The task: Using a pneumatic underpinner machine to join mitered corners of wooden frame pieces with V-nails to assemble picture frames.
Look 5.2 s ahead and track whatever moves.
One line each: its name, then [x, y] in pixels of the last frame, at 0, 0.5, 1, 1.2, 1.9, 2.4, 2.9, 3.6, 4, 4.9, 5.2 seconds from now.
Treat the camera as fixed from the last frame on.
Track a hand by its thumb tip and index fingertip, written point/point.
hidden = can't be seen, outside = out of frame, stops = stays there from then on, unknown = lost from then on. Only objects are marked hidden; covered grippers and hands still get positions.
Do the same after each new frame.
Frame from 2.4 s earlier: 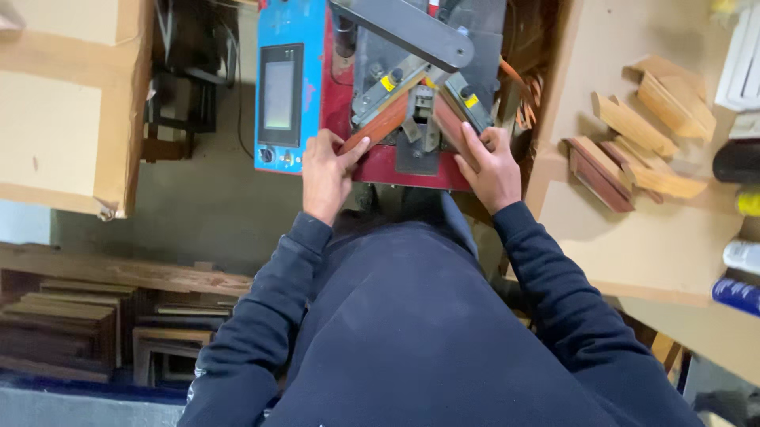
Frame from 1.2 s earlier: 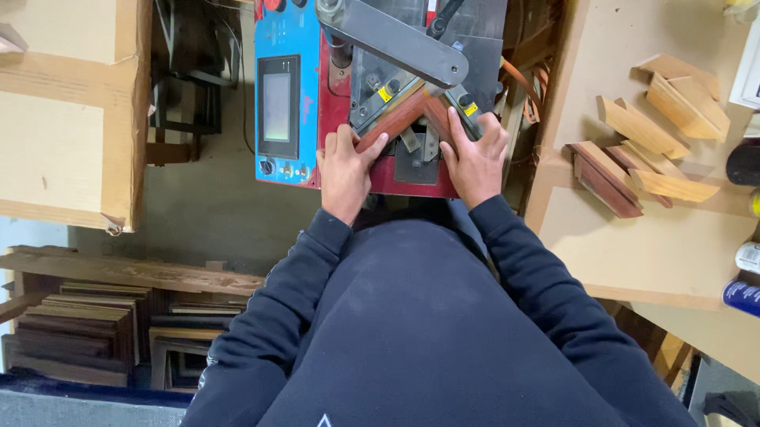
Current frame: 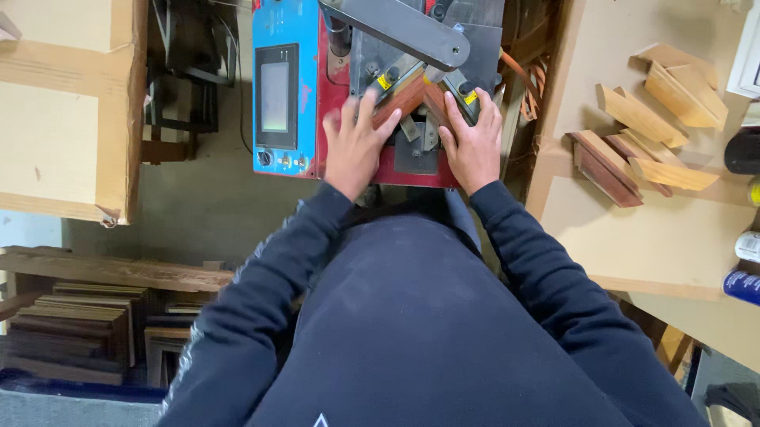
long reddish-brown mitered frame piece: [400, 103] [413, 91] [405, 103] [385, 121] [387, 117] [387, 119] [387, 125] [389, 120] [406, 103] stops
short reddish-brown mitered frame piece: [436, 107] [438, 106] [443, 110] [455, 120] [452, 120] [454, 120] [454, 123] [452, 122] [453, 122] [456, 131] [457, 132]
left hand: [376, 136]/[397, 117] [391, 124]/[412, 98] [379, 153]/[397, 119] [332, 178]/[366, 133] [341, 168]/[361, 134] [341, 172]/[379, 126] [344, 176]/[380, 133] [358, 176]/[385, 127] [382, 144]/[402, 122] [381, 136]/[403, 110] [381, 138]/[403, 111]
right hand: [441, 126]/[447, 95] [445, 123]/[449, 93] [447, 145]/[451, 102] [482, 164]/[469, 120] [471, 154]/[471, 127] [472, 154]/[472, 126] [474, 157]/[472, 130] [476, 154]/[473, 130] [469, 154]/[469, 121] stops

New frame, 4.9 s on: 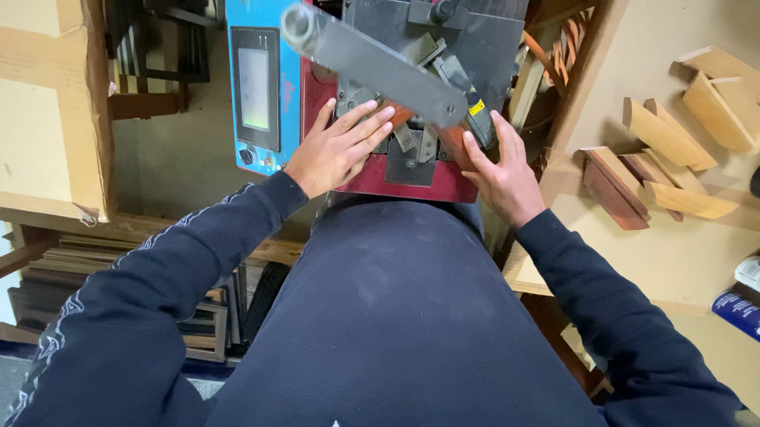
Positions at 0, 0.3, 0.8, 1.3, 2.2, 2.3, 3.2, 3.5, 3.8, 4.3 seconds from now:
long reddish-brown mitered frame piece: [398, 116] [398, 118] [401, 107] [400, 110] [400, 115] [399, 112] [387, 147] [358, 227] [315, 351] [586, 197]
short reddish-brown mitered frame piece: [452, 142] [453, 144] [447, 131] [445, 133] [446, 131] [445, 130] [429, 170] [413, 241] [408, 307] [564, 291]
left hand: [366, 150]/[392, 124] [367, 152]/[392, 124] [374, 144]/[392, 119] [374, 136]/[393, 119] [367, 148]/[392, 129] [364, 148]/[393, 128] [395, 156]/[390, 122] [387, 235]/[387, 227] [391, 317]/[386, 298] [265, 273]/[241, 268]
right hand: [462, 168]/[465, 134] [462, 170]/[465, 135] [460, 173]/[469, 134] [463, 174]/[467, 138] [463, 167]/[472, 142] [462, 166]/[471, 142] [437, 209]/[434, 186] [434, 266]/[430, 240] [412, 317]/[401, 286] [634, 289]/[643, 267]

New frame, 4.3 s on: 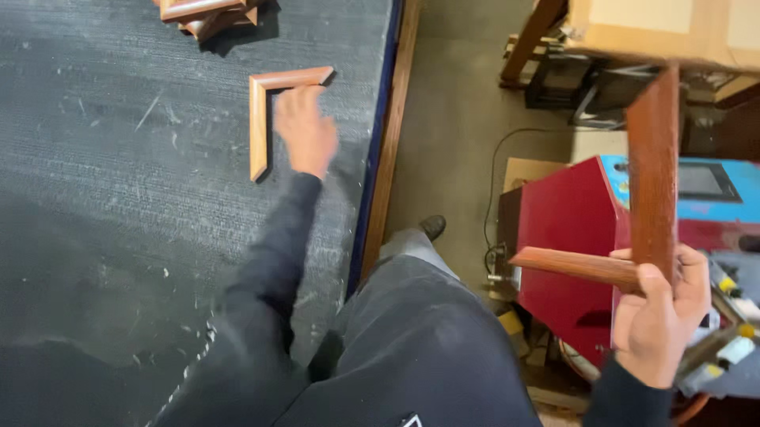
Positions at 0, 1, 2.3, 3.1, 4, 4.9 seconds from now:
long reddish-brown mitered frame piece: [653, 172] [533, 179] [565, 157] stops
short reddish-brown mitered frame piece: [575, 266] [471, 246] [508, 218] stops
two-tone L-shaped wooden frame half: [258, 113] [387, 178] [473, 173] [482, 163] stops
left hand: [323, 124]/[322, 94] [418, 124]/[438, 107] [522, 116]/[532, 109] [525, 120]/[561, 100] [546, 108]/[562, 94] [544, 110]/[558, 94]
right hand: [642, 275]/[658, 258] [512, 218]/[544, 190] [546, 193]/[577, 167] [555, 179]/[584, 159] stops

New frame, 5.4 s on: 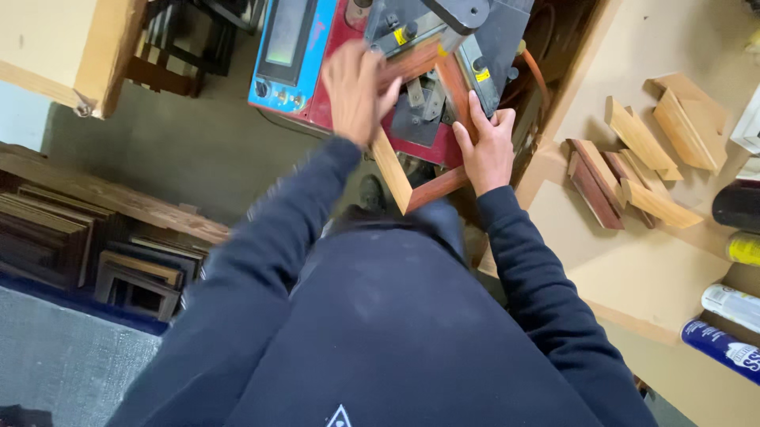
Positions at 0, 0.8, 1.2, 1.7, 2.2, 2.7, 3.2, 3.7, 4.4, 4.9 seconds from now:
long reddish-brown mitered frame piece: [458, 97] [462, 99] [406, 164] [306, 237] [382, 158] stops
short reddish-brown mitered frame piece: [436, 187] [436, 188] [336, 222] [263, 177] [394, 77] [406, 68] [413, 64] stops
two-tone L-shaped wooden frame half: [388, 164] [372, 124] [300, 119] [344, 140] [460, 108] stops
left hand: [394, 82]/[376, 68] [406, 207]/[411, 211] [294, 209]/[303, 205] [300, 121]/[294, 90] [348, 124]/[368, 94] [364, 136]/[388, 95] [353, 98]/[392, 81] [353, 112]/[394, 77] stops
right hand: [458, 124]/[474, 94] [458, 138]/[480, 103] [413, 182]/[467, 138] [392, 180]/[387, 138] [464, 150]/[475, 114] [463, 148]/[473, 109] [462, 144]/[476, 106] stops

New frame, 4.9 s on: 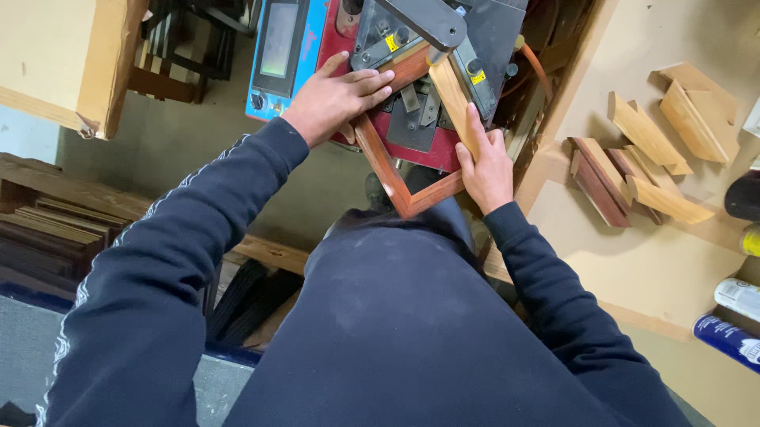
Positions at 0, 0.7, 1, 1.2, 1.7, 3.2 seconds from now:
long reddish-brown mitered frame piece: [381, 164] [371, 146] [375, 184] [347, 237] [160, 334] outside
short reddish-brown mitered frame piece: [407, 69] [387, 77] [363, 106] [333, 164] [104, 286] outside
two-tone L-shaped wooden frame half: [457, 109] [453, 107] [433, 142] [403, 188] [166, 264] outside
left hand: [345, 121]/[389, 86] [399, 171]/[400, 165] [393, 200]/[395, 202] [376, 258]/[372, 257] [237, 341]/[217, 337] outside
right hand: [460, 145]/[473, 106] [457, 146]/[471, 104] [446, 173]/[450, 130] [422, 220]/[424, 178] [222, 282]/[192, 246] [149, 263]/[139, 256]

